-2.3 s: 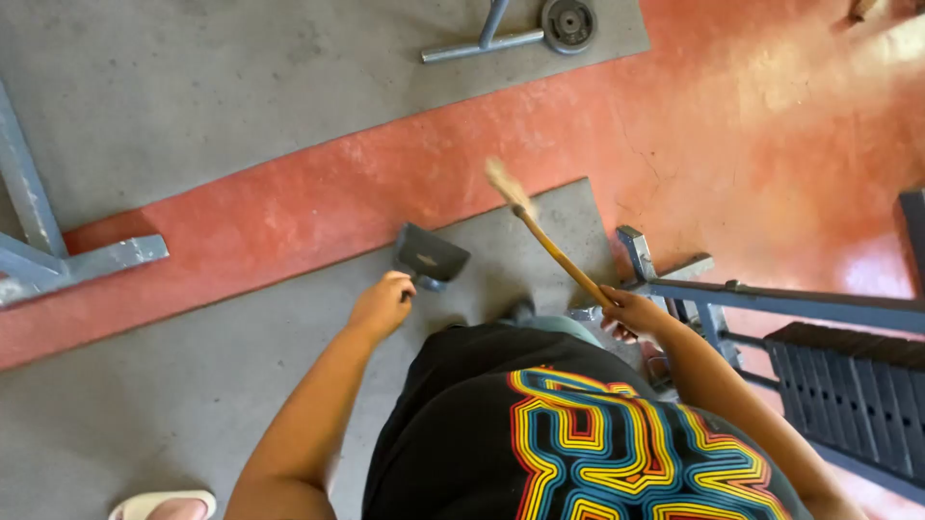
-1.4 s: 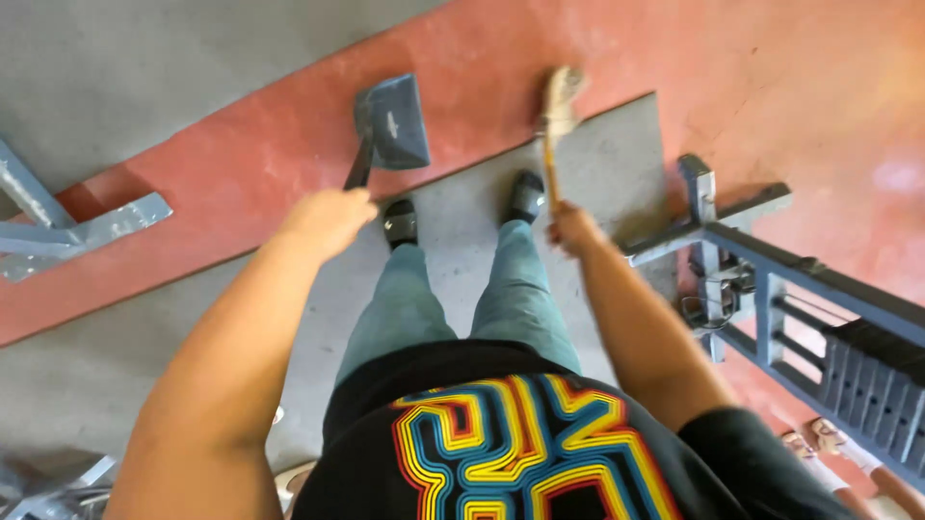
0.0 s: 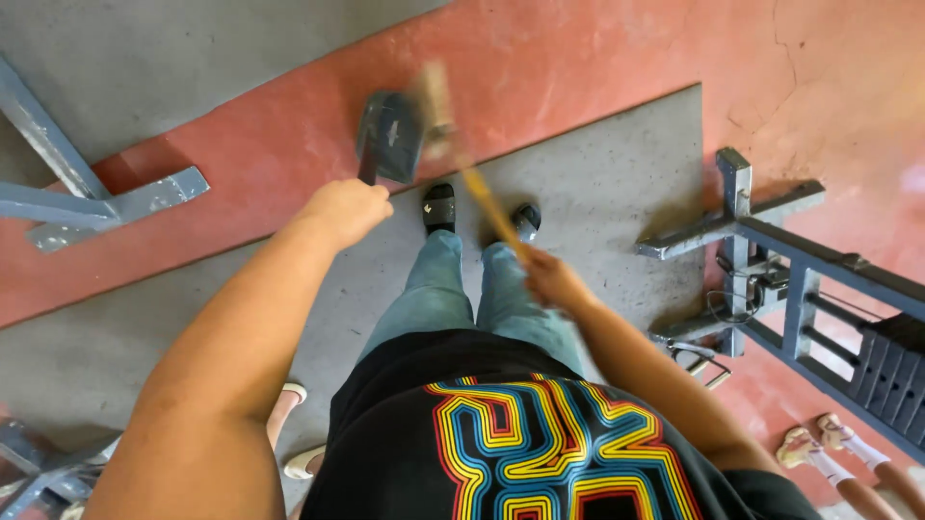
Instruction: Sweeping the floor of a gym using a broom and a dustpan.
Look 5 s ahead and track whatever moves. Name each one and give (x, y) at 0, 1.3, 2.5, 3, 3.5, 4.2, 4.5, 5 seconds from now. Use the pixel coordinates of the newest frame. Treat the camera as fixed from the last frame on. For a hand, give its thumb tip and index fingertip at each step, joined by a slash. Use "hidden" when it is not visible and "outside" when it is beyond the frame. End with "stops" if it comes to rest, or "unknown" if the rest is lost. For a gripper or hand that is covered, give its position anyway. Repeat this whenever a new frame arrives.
broom with wooden handle: (470, 176) (450, 156) (447, 167) (278, 220) (252, 218) (271, 215) (274, 253) (234, 262)
black long-handled dustpan: (389, 139) (325, 152) (267, 188) (174, 198) (208, 200) (222, 186) (225, 190) (154, 203)
left hand: (381, 209)/(367, 216) (320, 203)/(321, 213) (238, 208)/(237, 214) (204, 213)/(209, 222) (199, 178)/(212, 204) (190, 178)/(201, 190) (182, 180)/(194, 191) (92, 222)/(102, 226)
right hand: (529, 262)/(521, 256) (548, 155)/(544, 143) (467, 201)/(471, 196) (358, 227)/(354, 213) (321, 229)/(289, 221) (322, 229)/(325, 221) (326, 254)/(329, 254) (307, 295)/(312, 278)

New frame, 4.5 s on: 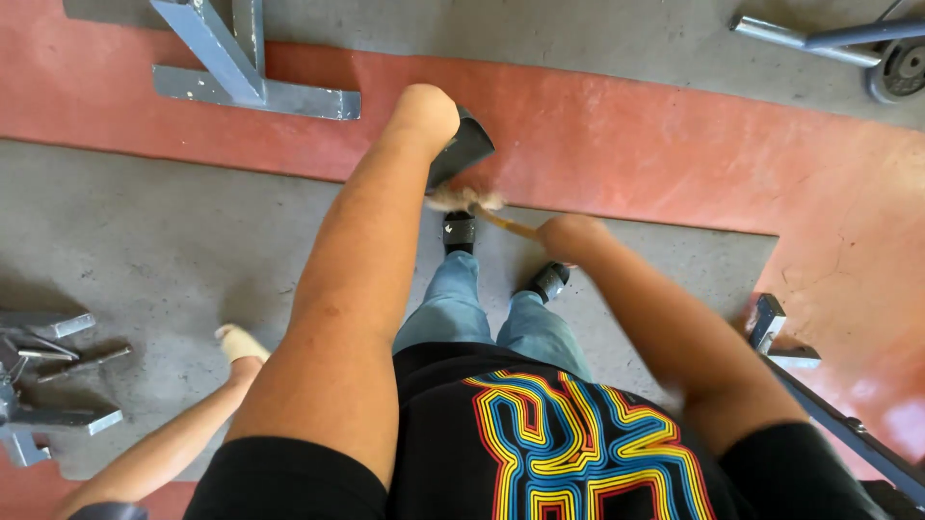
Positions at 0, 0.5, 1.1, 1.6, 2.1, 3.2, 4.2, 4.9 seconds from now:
broom with wooden handle: (499, 221) (485, 215) (448, 194) (610, 185) (577, 198) (615, 144) (494, 107) (381, 22)
black long-handled dustpan: (464, 144) (448, 131) (445, 57) (514, 77) (503, 149) (466, 152) (374, 163) (349, 94)
left hand: (438, 118)/(433, 131) (392, 120)/(382, 126) (285, 135)/(305, 101) (401, 147)/(403, 126) (465, 183)/(460, 189) (397, 206)/(394, 205) (349, 223)/(345, 222) (375, 149)/(379, 166)
right hand: (558, 245)/(549, 245) (555, 275)/(551, 262) (519, 227)/(514, 217) (711, 242)/(715, 221) (565, 276)/(570, 265) (635, 227)/(641, 212) (597, 165)/(590, 134) outside

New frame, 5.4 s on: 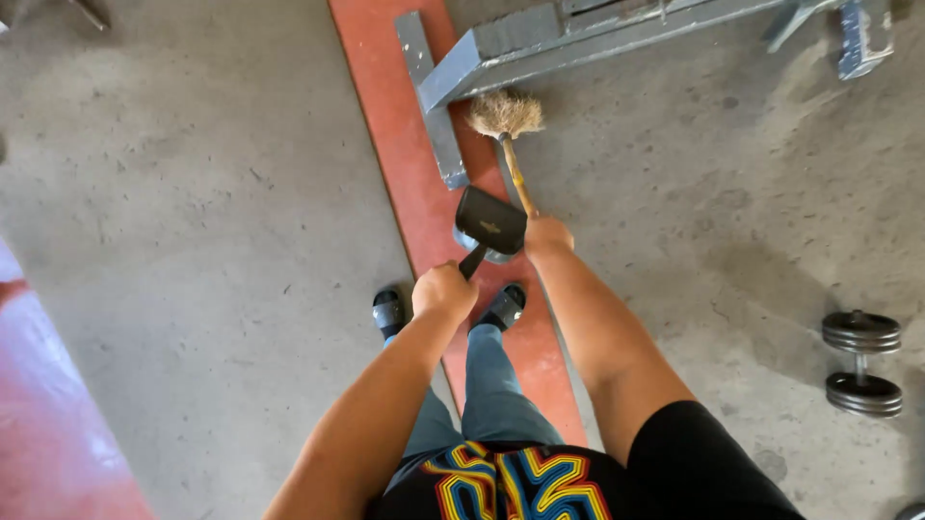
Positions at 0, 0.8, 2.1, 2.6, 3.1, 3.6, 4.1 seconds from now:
broom with wooden handle: (513, 166) (527, 282) (676, 287) (721, 213) (901, 74) (807, 130) (837, 66)
black long-handled dustpan: (488, 228) (483, 230) (600, 225) (716, 128) (791, 69) (813, 41) (826, 41)
left hand: (476, 279)/(455, 284) (471, 274)/(462, 278) (524, 239)/(518, 213) (643, 110)/(630, 84) (721, 70)/(690, 61) (757, 49)/(731, 43) (773, 46)/(744, 41)
right hand: (542, 222)/(541, 222) (575, 322)/(576, 327) (672, 387)/(675, 366) (711, 315)/(736, 294) (872, 153)/(875, 142) (860, 206)/(851, 213) (834, 136)/(821, 130)

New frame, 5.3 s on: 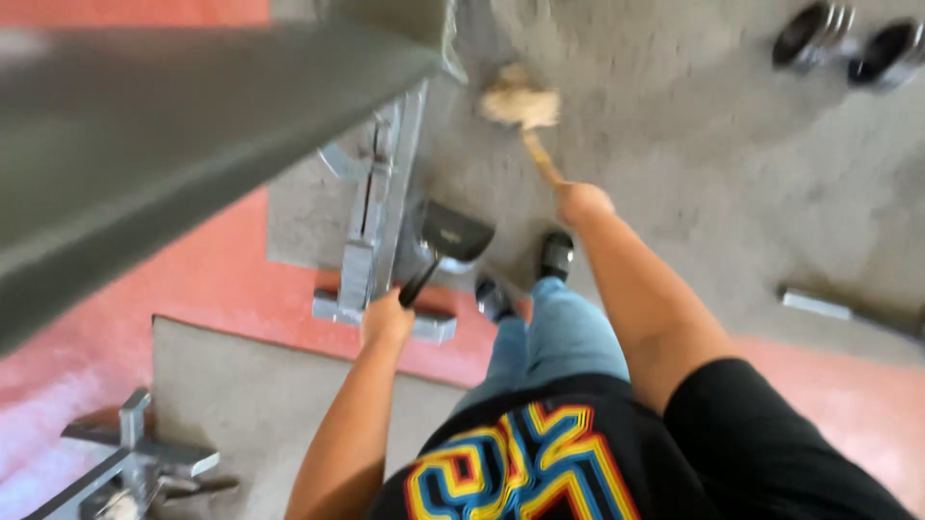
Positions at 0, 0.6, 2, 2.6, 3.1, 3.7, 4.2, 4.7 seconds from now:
broom with wooden handle: (536, 150) (511, 137) (518, 268) (506, 351) (552, 449) outside (385, 492) (336, 386)
black long-handled dustpan: (452, 237) (440, 249) (416, 320) (489, 321) (512, 435) outside outside (440, 477)
left hand: (407, 309)/(397, 292) (377, 356)/(371, 341) (387, 373)/(392, 363) (508, 422)/(503, 407) (557, 505)/(545, 496) outside outside (512, 492)/(515, 488)
right hand: (568, 208)/(573, 204) (532, 198)/(538, 194) (585, 301)/(573, 286) (640, 333)/(603, 306) (644, 439)/(621, 412) outside/(523, 508) (448, 465)/(428, 443) (354, 358)/(352, 342)

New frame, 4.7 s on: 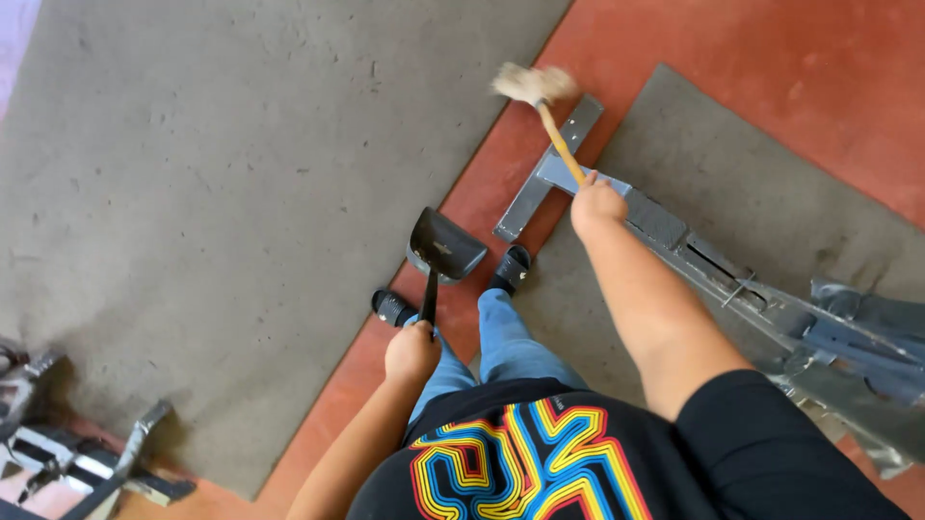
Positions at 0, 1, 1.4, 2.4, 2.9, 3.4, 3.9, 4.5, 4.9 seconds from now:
broom with wooden handle: (555, 137) (560, 194) (559, 101) (553, 205) (550, 206) (538, 98) outside (783, 37) (793, 10)
black long-handled dustpan: (445, 248) (464, 240) (490, 85) (501, 158) (485, 198) (491, 59) outside outside outside
left hand: (432, 339)/(426, 336) (418, 281)/(409, 268) (428, 153)/(422, 137) (433, 201)/(432, 195) (426, 208)/(428, 194) (413, 102)/(421, 86) outside outside outside
right hand: (588, 187)/(596, 182) (624, 287)/(628, 255) (614, 226)/(606, 218) (575, 328)/(574, 325) (557, 330)/(554, 324) (521, 186)/(510, 191) (536, 102)/(537, 100) (737, 103)/(722, 115) (745, 64)/(736, 74)

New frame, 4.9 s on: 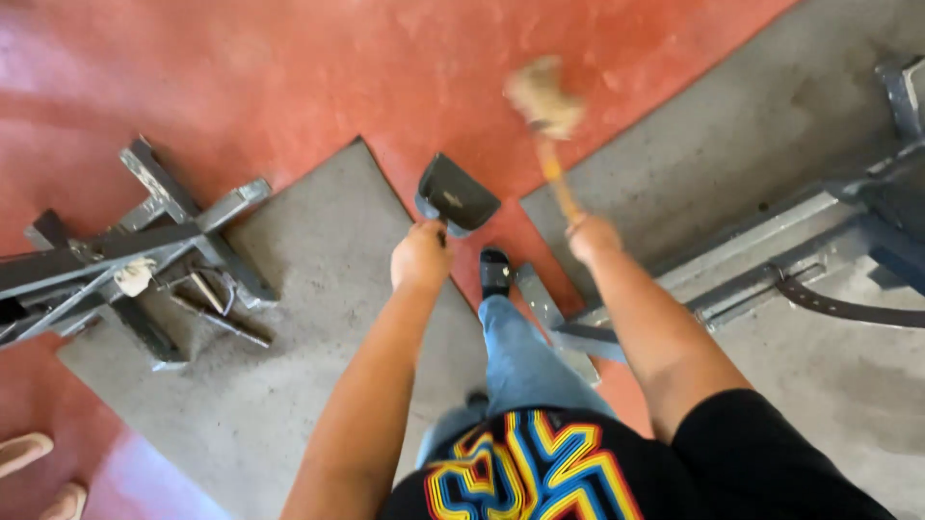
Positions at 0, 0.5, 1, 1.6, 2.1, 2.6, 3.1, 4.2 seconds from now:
broom with wooden handle: (551, 166) (575, 78) (430, 156) outside (349, 58) (356, 92) (363, 103) (172, 147)
black long-handled dustpan: (454, 199) (428, 167) (371, 146) (323, 142) (373, 178) (398, 203) (367, 187) (136, 138)
left hand: (447, 247)/(443, 243) (389, 231)/(386, 223) (361, 194)/(364, 188) (364, 212)/(368, 207) (459, 211)/(452, 211) (462, 216)/(454, 217) (422, 207)/(423, 201) (179, 93)/(187, 94)
right hand: (577, 237)/(578, 233) (587, 163)/(595, 159) (514, 220)/(521, 201) outside (418, 41)/(414, 31) (433, 55)/(418, 46) outside (219, 128)/(212, 119)

